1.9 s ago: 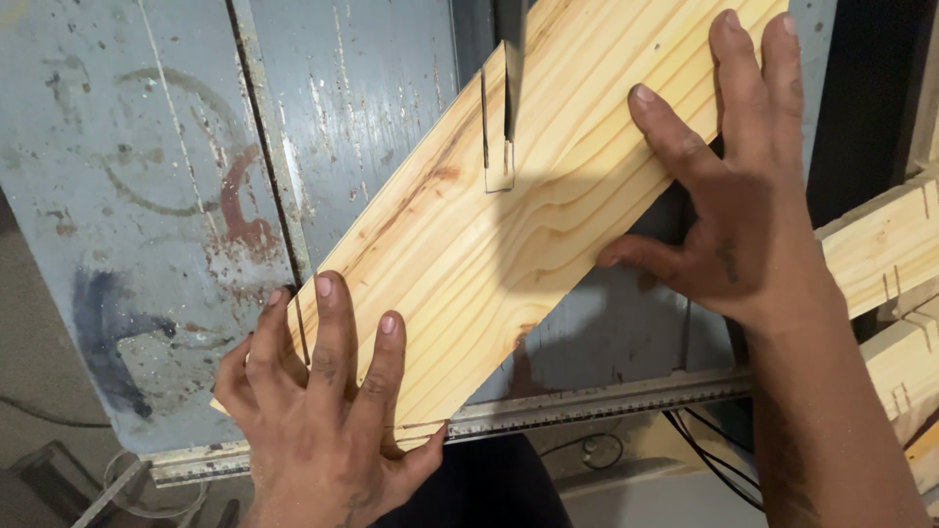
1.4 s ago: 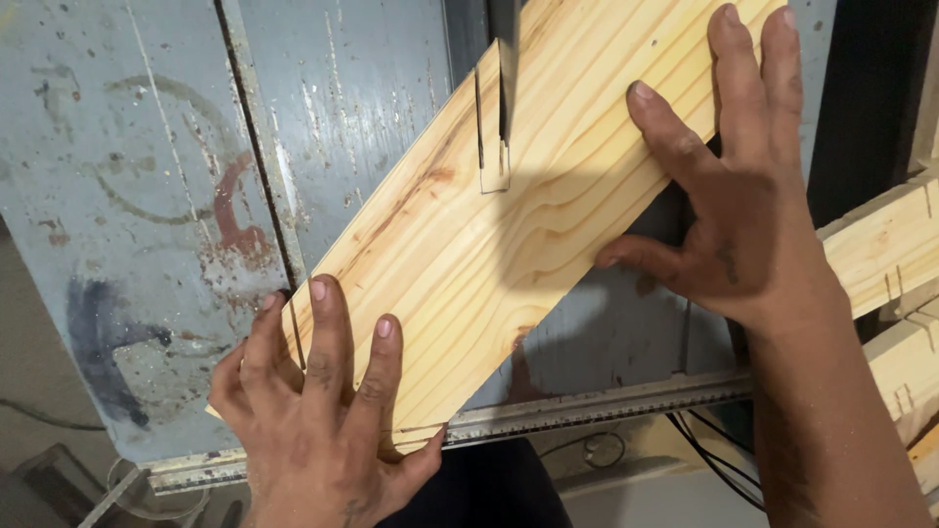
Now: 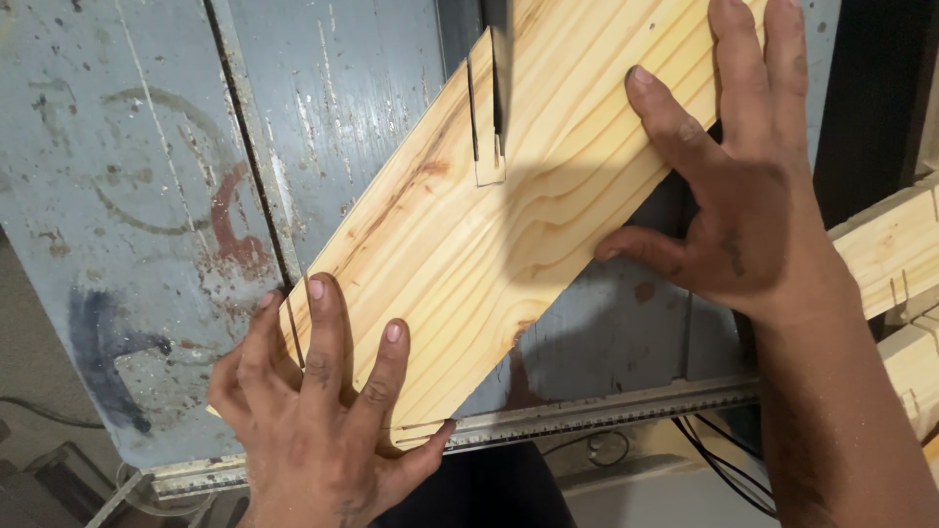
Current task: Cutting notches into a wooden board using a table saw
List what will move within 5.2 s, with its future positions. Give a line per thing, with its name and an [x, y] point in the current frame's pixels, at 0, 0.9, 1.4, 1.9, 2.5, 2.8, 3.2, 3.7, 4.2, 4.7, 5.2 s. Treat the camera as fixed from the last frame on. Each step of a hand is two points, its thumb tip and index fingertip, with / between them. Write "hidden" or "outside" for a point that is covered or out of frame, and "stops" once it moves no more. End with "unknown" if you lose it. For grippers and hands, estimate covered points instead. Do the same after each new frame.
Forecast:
pine board with angled end and marked notches: [528, 192] [527, 186] [531, 203] [542, 325] [559, 288] [556, 279] [556, 268] [556, 236] [556, 212] [555, 203] [555, 197]
left hand: [457, 422]/[395, 322] [457, 421]/[395, 317] [460, 431]/[396, 330] [478, 524]/[414, 435] [493, 492]/[426, 402] [493, 483]/[425, 394] [490, 477]/[424, 388] [484, 455]/[417, 361] [473, 432]/[414, 340] [466, 424]/[413, 331] [468, 420]/[414, 326]
right hand: [597, 252]/[635, 86] [600, 246]/[635, 82] [593, 262]/[629, 109] [608, 376]/[627, 241] [617, 334]/[640, 202] [617, 330]/[645, 193] [615, 317]/[648, 179] [613, 285]/[656, 146] [614, 264]/[655, 118] [612, 256]/[654, 106] [611, 247]/[653, 98]

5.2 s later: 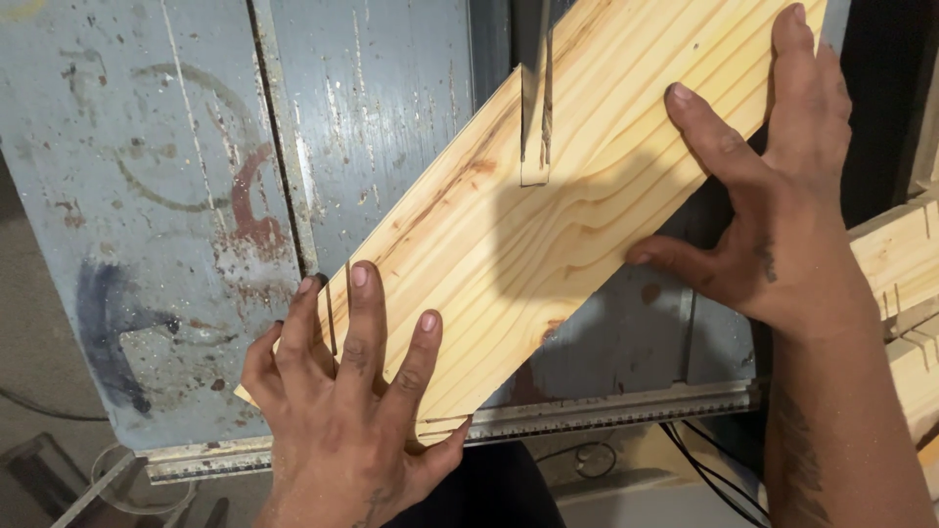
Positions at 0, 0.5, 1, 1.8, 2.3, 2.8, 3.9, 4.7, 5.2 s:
pine board with angled end and marked notches: [572, 194] [571, 191] [572, 189] [572, 186] [570, 186] [571, 183] [564, 360] [746, 223] [765, 154]
left hand: [474, 413]/[429, 313] [475, 410]/[427, 311] [476, 406]/[430, 308] [480, 404]/[429, 307] [483, 407]/[431, 306] [484, 409]/[432, 304] outside/[437, 455] [531, 481]/[459, 408] [551, 441]/[478, 394]
right hand: [621, 248]/[671, 102] [622, 246]/[676, 99] [622, 241]/[677, 95] [621, 240]/[676, 94] [623, 237]/[680, 90] [621, 236]/[679, 87] [624, 430]/[673, 260] [656, 341]/[722, 203] [684, 262]/[779, 126]

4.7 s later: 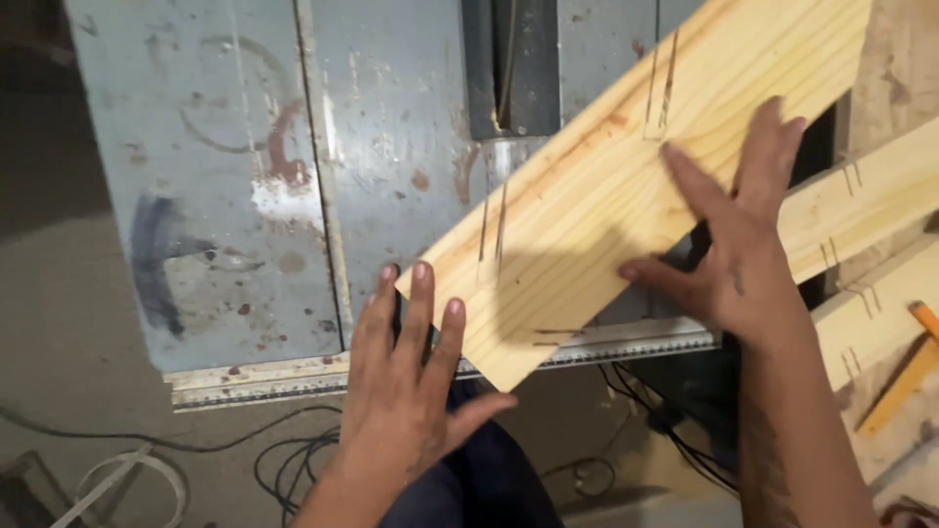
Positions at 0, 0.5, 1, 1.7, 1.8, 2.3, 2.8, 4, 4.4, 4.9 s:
pine board with angled end and marked notches: [687, 153] [696, 97] [689, 76] [684, 63] [685, 61] [683, 48] [680, 40] [680, 24] stops
left hand: [525, 406]/[462, 304] [542, 369]/[478, 284] [531, 350]/[468, 255] [526, 336]/[468, 241] [526, 333]/[469, 237] [525, 325]/[465, 225] [526, 317]/[464, 212] [525, 302]/[464, 190] [526, 296]/[466, 186] [526, 290]/[467, 183]
right hand: [629, 274]/[671, 147] [646, 199]/[715, 92] [589, 285]/[632, 155] [583, 274]/[635, 143] [582, 270]/[637, 141] [583, 265]/[636, 134] [583, 261]/[635, 124] [585, 245]/[636, 106] [583, 243]/[639, 100] [583, 238]/[640, 92]

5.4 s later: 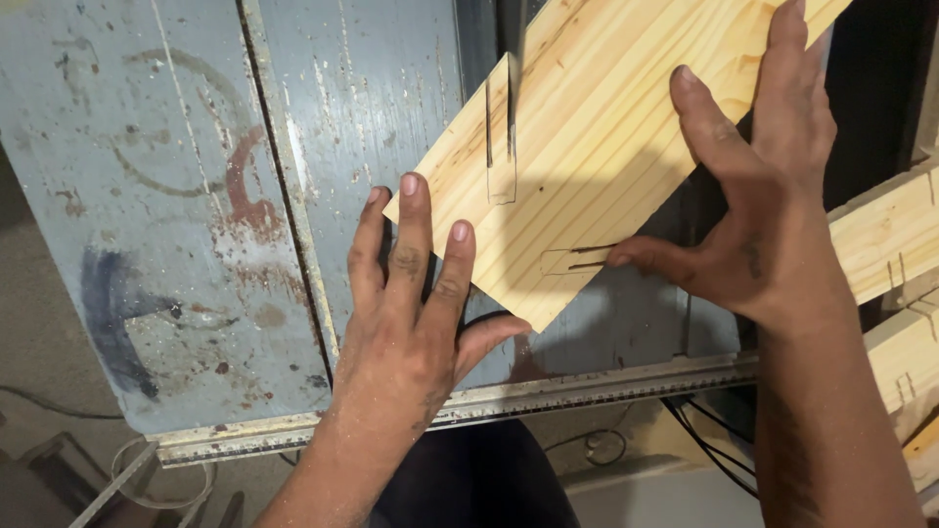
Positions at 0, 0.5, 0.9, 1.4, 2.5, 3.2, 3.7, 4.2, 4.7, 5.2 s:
pine board with angled end and marked notches: [734, 4] outside outside outside outside outside [758, 75] [776, 75] [769, 32] [760, 5]
left hand: [539, 329]/[465, 225] [540, 317]/[464, 210] [540, 314]/[465, 204] [538, 304]/[463, 193] [540, 289]/[462, 172] [537, 292]/[464, 181] [538, 389]/[483, 314] [548, 370]/[494, 310] [540, 341]/[488, 276] [539, 327]/[485, 253]
right hand: [606, 254]/[685, 90] [607, 240]/[686, 69] [604, 243]/[688, 57] [604, 234]/[688, 47] [612, 221]/[691, 30] [608, 217]/[684, 31] [620, 332]/[692, 184] [597, 378]/[654, 206] [587, 342]/[647, 172] [585, 328]/[646, 150]

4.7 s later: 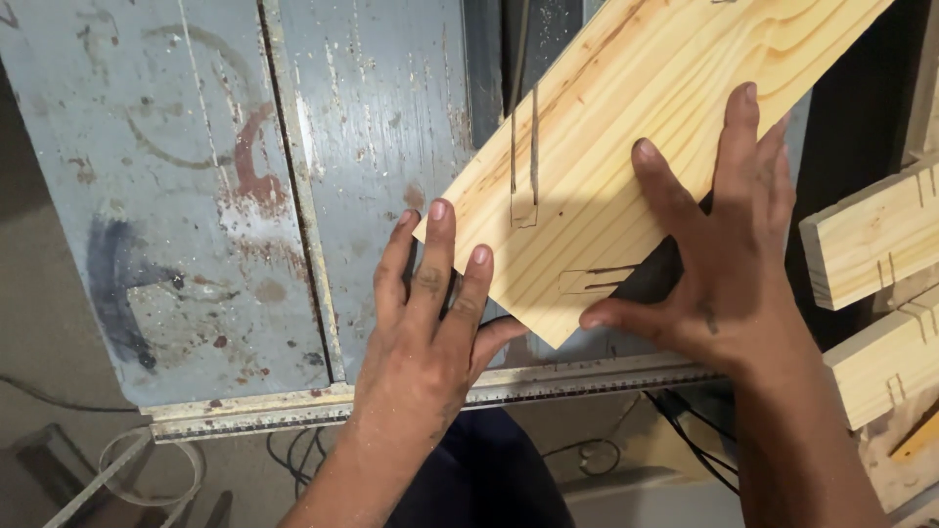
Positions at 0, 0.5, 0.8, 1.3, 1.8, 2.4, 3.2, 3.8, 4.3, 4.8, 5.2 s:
pine board with angled end and marked notches: [760, 16] outside outside outside outside outside outside outside [734, 157] [682, 290] [581, 515]
left hand: [535, 324]/[485, 249] [534, 310]/[484, 226] [537, 297]/[485, 211] [538, 278]/[485, 186] [532, 263]/[488, 170] [535, 253]/[489, 160] [534, 243]/[487, 145] [531, 291]/[485, 190] [517, 424]/[482, 367] [355, 438]/[396, 409] outside/[436, 495]
right hand: [582, 324]/[643, 154] [580, 309]/[642, 132] [579, 296]/[647, 111] [584, 272]/[646, 86] [587, 262]/[646, 70] [591, 254]/[649, 61] [593, 239]/[650, 55] [590, 275]/[647, 93] [564, 418]/[615, 277] [622, 363]/[520, 323] outside/[630, 479]

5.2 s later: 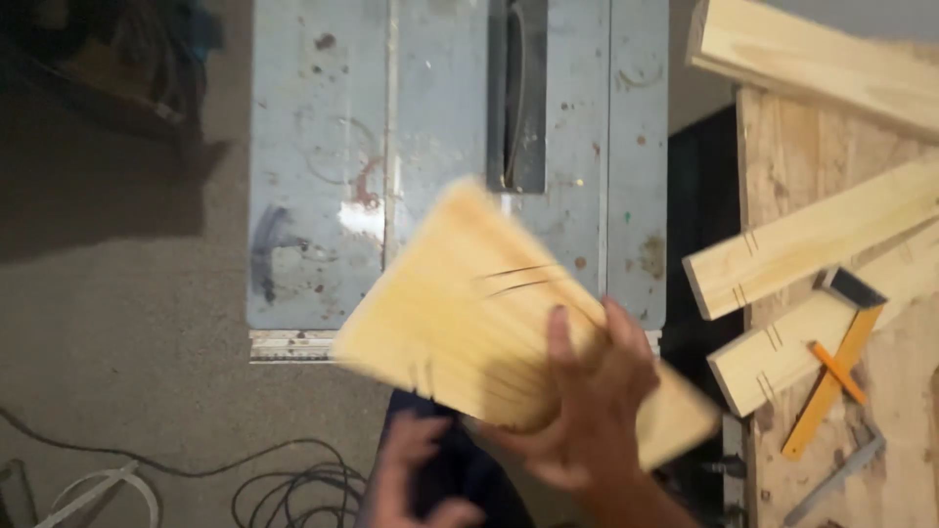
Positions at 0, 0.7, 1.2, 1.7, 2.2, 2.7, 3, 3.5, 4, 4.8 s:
pine board with angled end and marked notches: [531, 352] [369, 313] [326, 187] [345, 130] [354, 122] [356, 116] [358, 112] [358, 108] stops
left hand: [483, 512]/[438, 427] [361, 300]/[370, 286] [405, 269]/[381, 180] [416, 302]/[395, 180] [412, 285]/[393, 164] [418, 277]/[395, 156] [420, 273]/[397, 154] [419, 271]/[396, 150] [419, 267]/[396, 146] [420, 263]/[397, 142]
right hand: [473, 431]/[551, 317] [551, 329]/[555, 299] [489, 316]/[541, 268] [495, 302]/[513, 255] [529, 242]/[525, 223] [527, 234]/[525, 214] [527, 229]/[524, 211] stops

